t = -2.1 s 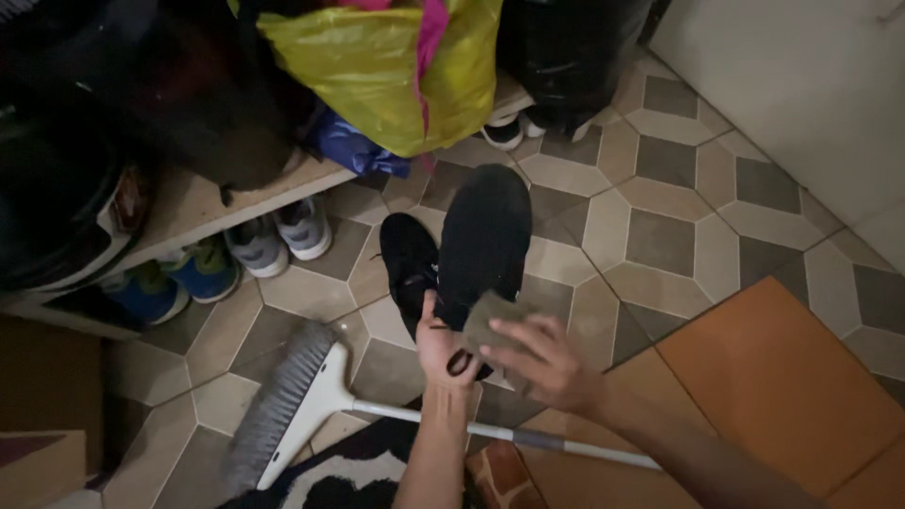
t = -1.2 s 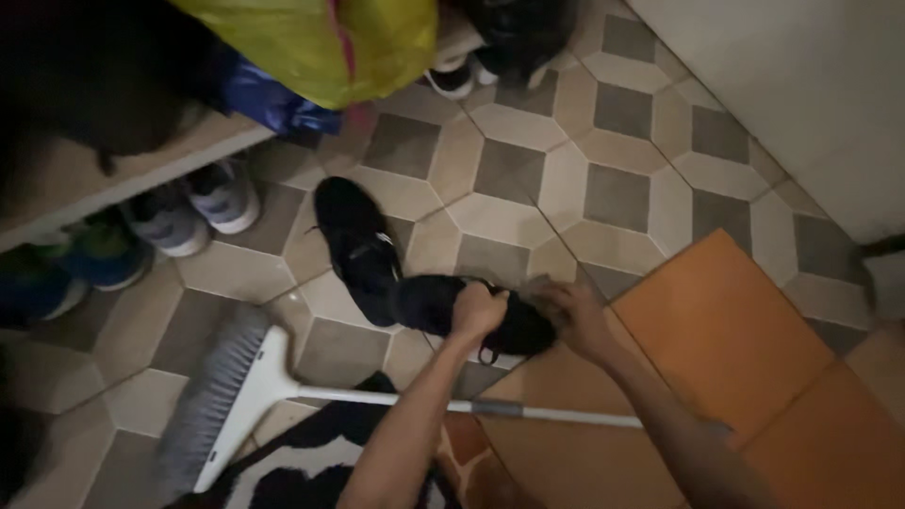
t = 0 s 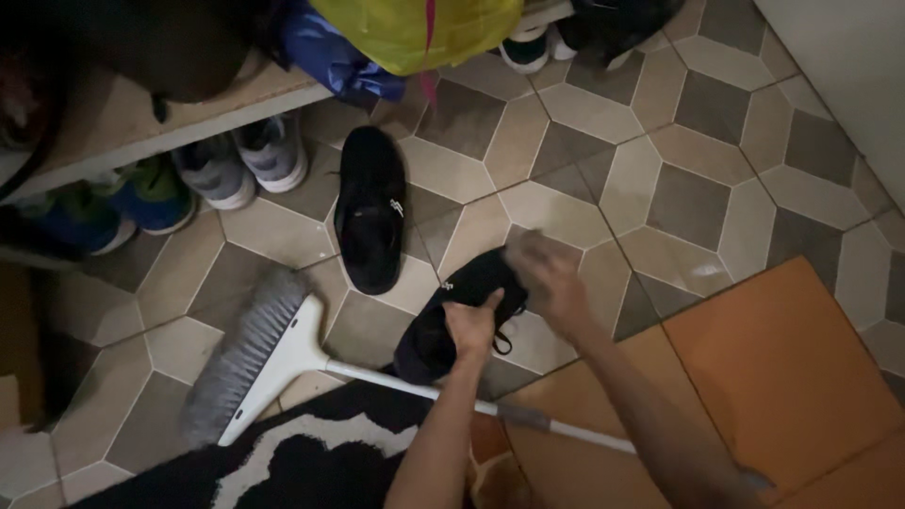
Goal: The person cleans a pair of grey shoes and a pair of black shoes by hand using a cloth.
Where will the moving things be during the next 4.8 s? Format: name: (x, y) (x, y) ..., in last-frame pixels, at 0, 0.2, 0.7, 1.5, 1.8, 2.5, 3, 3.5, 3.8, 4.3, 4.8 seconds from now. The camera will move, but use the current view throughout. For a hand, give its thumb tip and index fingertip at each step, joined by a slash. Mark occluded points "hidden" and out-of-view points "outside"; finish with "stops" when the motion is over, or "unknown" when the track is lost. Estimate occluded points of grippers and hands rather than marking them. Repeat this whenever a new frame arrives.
grey-brown cleaning cloth: (525, 254) (520, 287) (513, 260) (521, 242) (531, 198) (536, 245) (527, 281) (538, 279) (544, 355) (532, 334) (560, 285)
left hand: (499, 292)/(460, 293) (491, 289)/(464, 282) (487, 296)/(458, 284) (493, 298)/(471, 279) (486, 295)/(455, 282) (490, 294)/(456, 280) (488, 289)/(460, 279) stops
right hand: (534, 286)/(520, 254) (523, 317)/(501, 285) (515, 296)/(499, 271) (529, 275)/(510, 255) (541, 226)/(521, 203) (549, 285)/(527, 254) (525, 329)/(518, 287) (537, 318)/(537, 279) (537, 339)/(547, 300) (526, 331)/(526, 270) (559, 294)/(555, 267)

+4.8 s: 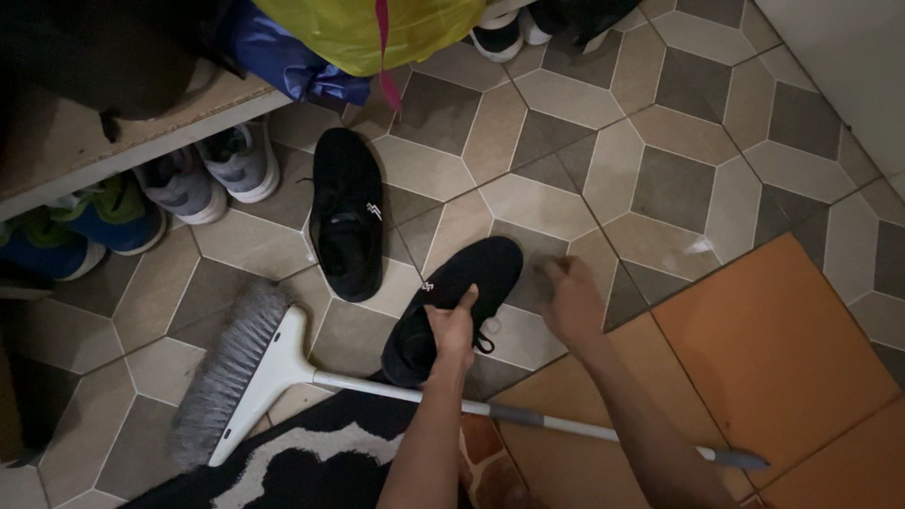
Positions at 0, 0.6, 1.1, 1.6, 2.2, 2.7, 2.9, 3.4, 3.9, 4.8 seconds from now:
black sneaker with white logo: (452, 301) (451, 302) (449, 300) (446, 302) (445, 300) (454, 302) (448, 305) (448, 303) (446, 303) (466, 288)
grey-brown cleaning cloth: (546, 280) (506, 286) (510, 282) (506, 252) (510, 232) (540, 220) (507, 239) (503, 236) (489, 248) (531, 202)
left hand: (475, 288)/(447, 275) (475, 287)/(442, 278) (475, 287)/(449, 275) (478, 287)/(447, 274) (477, 289)/(443, 278) (479, 289)/(449, 281) (477, 289)/(448, 278) (480, 286)/(454, 275) (479, 282)/(454, 271) (420, 282)/(456, 271)
right hand: (545, 289)/(540, 262) (516, 288)/(513, 283) (516, 308)/(506, 286) (510, 290)/(498, 270) (500, 279)/(502, 255) (541, 236)/(532, 218) (514, 273)/(499, 256) (510, 271)/(508, 265) (497, 281)/(483, 272) (538, 236)/(528, 206)

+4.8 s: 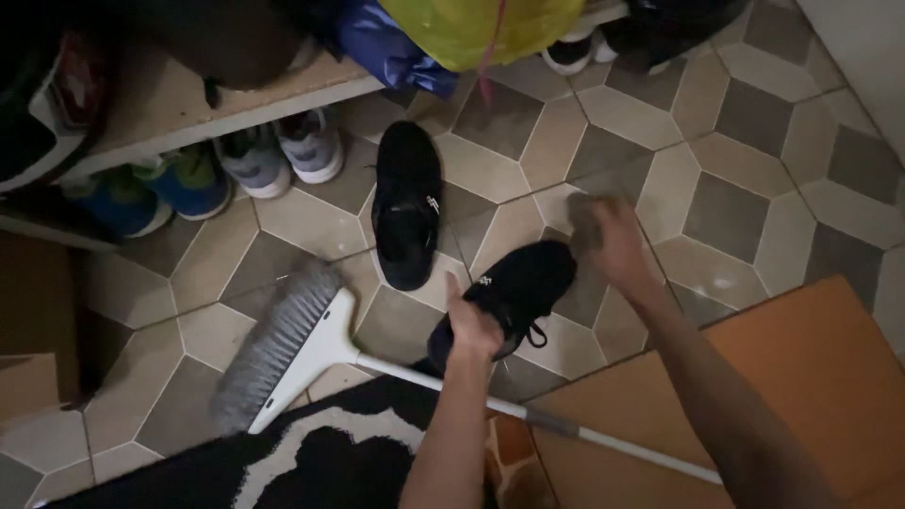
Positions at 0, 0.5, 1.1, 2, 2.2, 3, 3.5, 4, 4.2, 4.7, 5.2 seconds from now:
black sneaker with white logo: (506, 297) (506, 314) (500, 295) (489, 301) (506, 305) (493, 291) (518, 274) (538, 272) (537, 271) (507, 264) (536, 259)
grey-brown cleaning cloth: (583, 221) (571, 240) (571, 254) (530, 292) (594, 238) (546, 265) (678, 204) (678, 205) (630, 211) (543, 314) (604, 236)
left hand: (463, 285)/(497, 279) (483, 303)/(523, 304) (520, 307)/(539, 306) (545, 320)/(554, 325) (546, 322)/(553, 324) (552, 322)/(547, 329) (533, 302)/(521, 315) (519, 277)/(515, 268) (519, 267)/(520, 253) (496, 270)/(500, 262) (561, 313)/(535, 284)
right hand: (585, 254)/(579, 223) (577, 274)/(552, 242) (587, 297)/(561, 265) (566, 334)/(514, 310) (610, 291)/(586, 251) (548, 322)/(525, 300) (665, 230)/(658, 180) (675, 231)/(651, 202) (642, 230)/(622, 190) (544, 329)/(548, 290) (615, 246)/(612, 215)

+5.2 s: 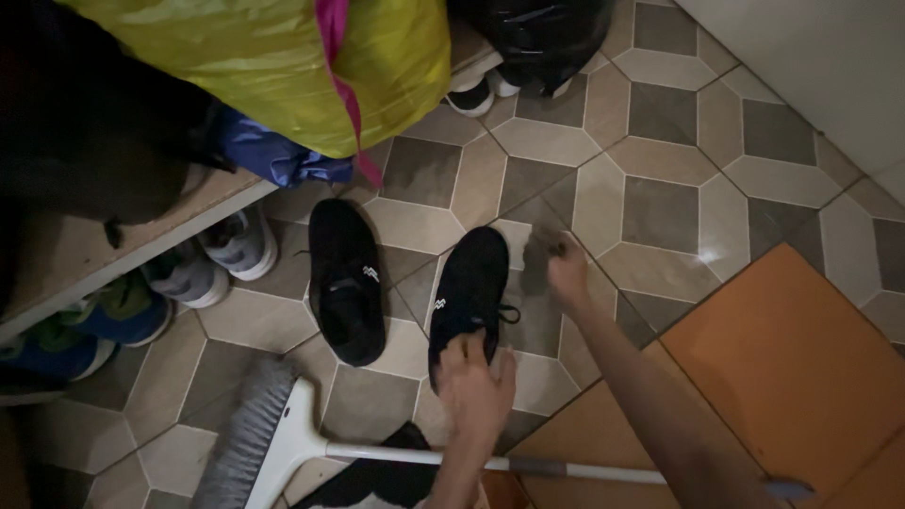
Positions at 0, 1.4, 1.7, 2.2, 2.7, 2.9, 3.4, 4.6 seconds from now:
black sneaker with white logo: (468, 300) (471, 303) (490, 312) (498, 293) (454, 264) (440, 255) (459, 268) (447, 274)
grey-brown cleaning cloth: (542, 252) (463, 396) (483, 285) (540, 348) (494, 250) (479, 263) (513, 250) (471, 252)
left hand: (503, 348)/(474, 324) (445, 320)/(447, 326) (481, 317)/(487, 322) (479, 299)/(497, 289) (458, 277)/(476, 251) (449, 280)/(468, 259) (450, 270)/(458, 258) (439, 273)/(448, 257)
right hand: (554, 259)/(544, 230) (492, 414)/(440, 399) (489, 319)/(477, 302) (543, 410)/(522, 377) (495, 307)/(465, 275) (499, 324)/(466, 311) (524, 299)/(497, 287) (483, 311)/(457, 287)

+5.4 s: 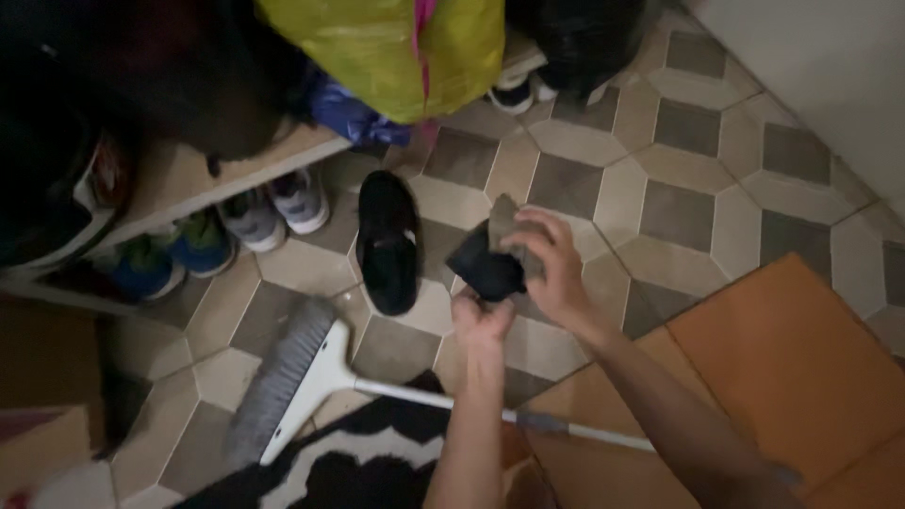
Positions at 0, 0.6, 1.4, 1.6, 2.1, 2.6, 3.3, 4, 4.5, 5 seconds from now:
black sneaker with white logo: (484, 264) (468, 279) (465, 303) (475, 299) (491, 286) (480, 296) (473, 298) (497, 278) (496, 297) (502, 297)
grey-brown cleaning cloth: (509, 229) (502, 251) (480, 260) (532, 217) (460, 281) (514, 225) (516, 234) (637, 241) (510, 274) (612, 313)
left hand: (478, 286)/(485, 264) (469, 294)/(477, 279) (456, 317)/(460, 310) (453, 323)/(456, 314) (461, 323)/(466, 310) (457, 337)/(463, 321) (452, 333)/(455, 319) (507, 319)/(507, 308) (515, 344)/(514, 333) (501, 293)/(508, 297)
right hand: (539, 273)/(511, 250) (524, 298)/(497, 286) (502, 286)/(475, 274) (530, 255)/(516, 226) (474, 310)/(447, 300) (521, 265)/(504, 236) (527, 266)/(513, 233) (644, 236)/(657, 222) (529, 285)/(506, 267) (618, 301)/(619, 283)

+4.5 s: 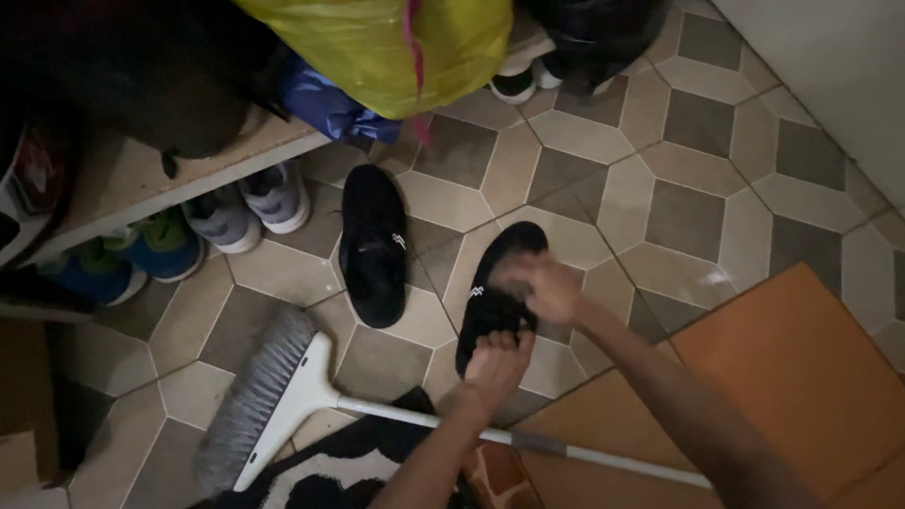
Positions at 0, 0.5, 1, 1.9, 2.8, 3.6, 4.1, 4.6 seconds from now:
black sneaker with white logo: (498, 297) (504, 297) (499, 290) (492, 300) (500, 314) (487, 315) (476, 309) (477, 312)
grey-brown cleaning cloth: (515, 274) (623, 320) (615, 316) (648, 311) (737, 272) (587, 289) (555, 319) (573, 290)
left hand: (518, 348)/(516, 337) (504, 294)/(510, 297) (490, 269)/(506, 269) (486, 306)/(490, 281) (520, 324)/(521, 309) (516, 320)/(523, 312) (475, 313)/(484, 297) (453, 316)/(477, 297)
right hand: (535, 287)/(511, 267) (631, 308)/(632, 287) (632, 334)/(644, 339) (695, 300)/(717, 312) (770, 247)/(833, 244) (601, 289)/(588, 259) (563, 267)/(545, 246) (622, 231)/(620, 196)

